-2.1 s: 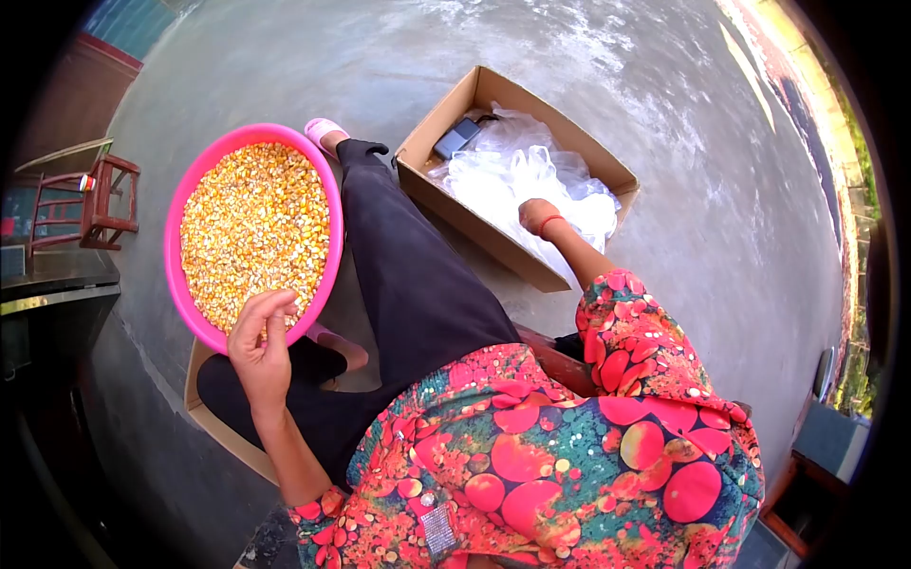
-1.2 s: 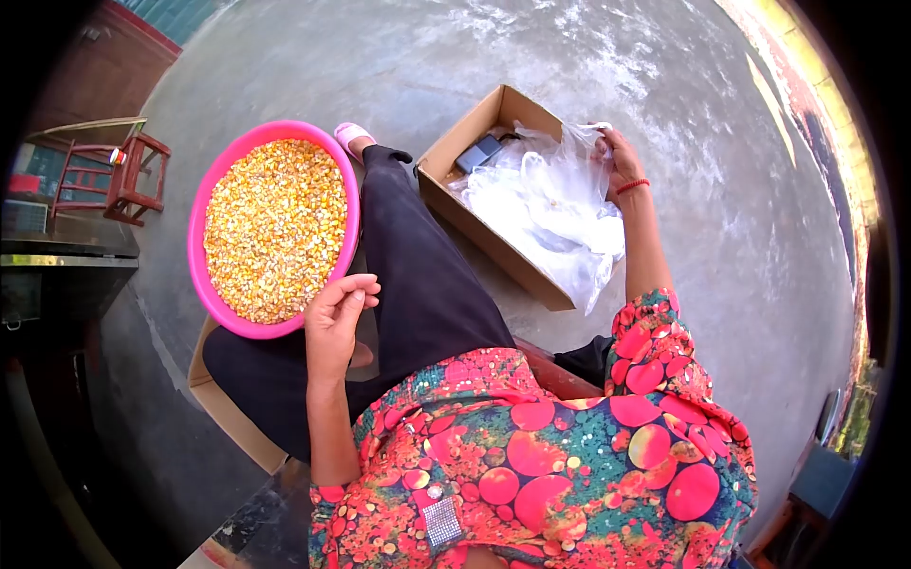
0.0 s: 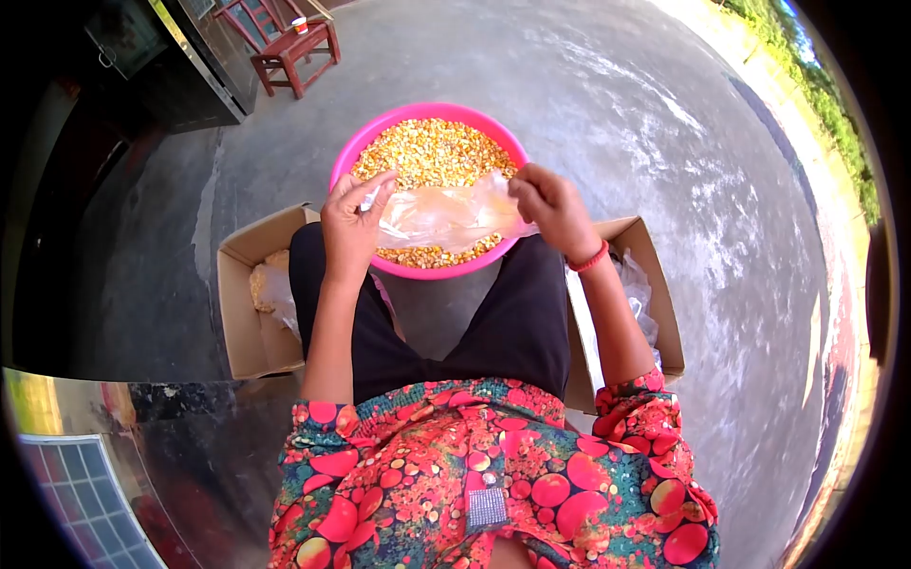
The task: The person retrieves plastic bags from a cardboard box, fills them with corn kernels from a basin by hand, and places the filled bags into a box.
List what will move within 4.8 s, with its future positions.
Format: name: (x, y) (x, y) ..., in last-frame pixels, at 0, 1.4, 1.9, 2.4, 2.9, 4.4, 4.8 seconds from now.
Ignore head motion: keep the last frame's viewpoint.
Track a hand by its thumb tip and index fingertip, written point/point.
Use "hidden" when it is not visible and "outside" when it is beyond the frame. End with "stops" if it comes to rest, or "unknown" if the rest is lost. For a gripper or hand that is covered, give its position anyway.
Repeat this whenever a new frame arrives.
clear plastic bag: (444, 216) (443, 210) (426, 187) (404, 194) (410, 179) (391, 159) (409, 211)
left hand: (393, 189)/(389, 171) (384, 201)/(383, 186) (388, 210)/(387, 200) (354, 162)/(359, 157) (355, 157)/(356, 155) (343, 152)/(353, 165) (375, 166)/(378, 185)
right hand: (514, 189)/(516, 185) (500, 231)/(490, 203) (444, 187)/(449, 139) (442, 214)/(436, 195) (419, 152)/(411, 145) (463, 165)/(458, 177) (397, 75)/(387, 98)

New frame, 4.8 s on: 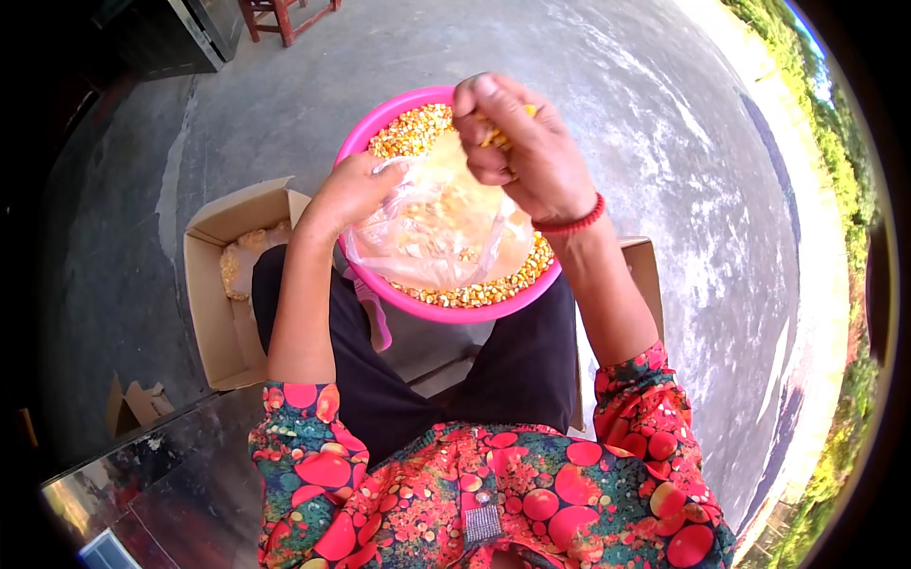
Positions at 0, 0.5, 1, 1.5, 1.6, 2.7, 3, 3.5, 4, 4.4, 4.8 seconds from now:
clear plastic bag: (434, 228) (425, 226) (445, 230) (440, 228) (441, 229) (448, 228) (445, 229) (440, 233) (453, 249) (443, 261) (451, 246)
handful of corn kernels: (504, 131) (424, 223) (431, 228) (425, 229) (426, 229) (434, 227) (433, 230) (432, 230) hidden hidden hidden
left hand: (400, 168)/(398, 189) (376, 176)/(391, 160) (392, 207)/(411, 198) (389, 189)/(418, 176) (395, 202)/(422, 191) (394, 200)/(407, 175) (391, 205)/(405, 181) (395, 204)/(409, 180) (420, 241)/(440, 228) (420, 245)/(438, 230) (401, 201)/(417, 182)
right hand: (486, 89)/(464, 118) (468, 236)/(441, 199) (518, 173)/(517, 149) (498, 181)/(490, 183) (506, 162)/(498, 170) (505, 223)/(508, 195) (503, 192)/(499, 191) (458, 146)/(445, 158) (412, 148)/(397, 136) (428, 168)/(428, 159) (498, 130)/(488, 143)

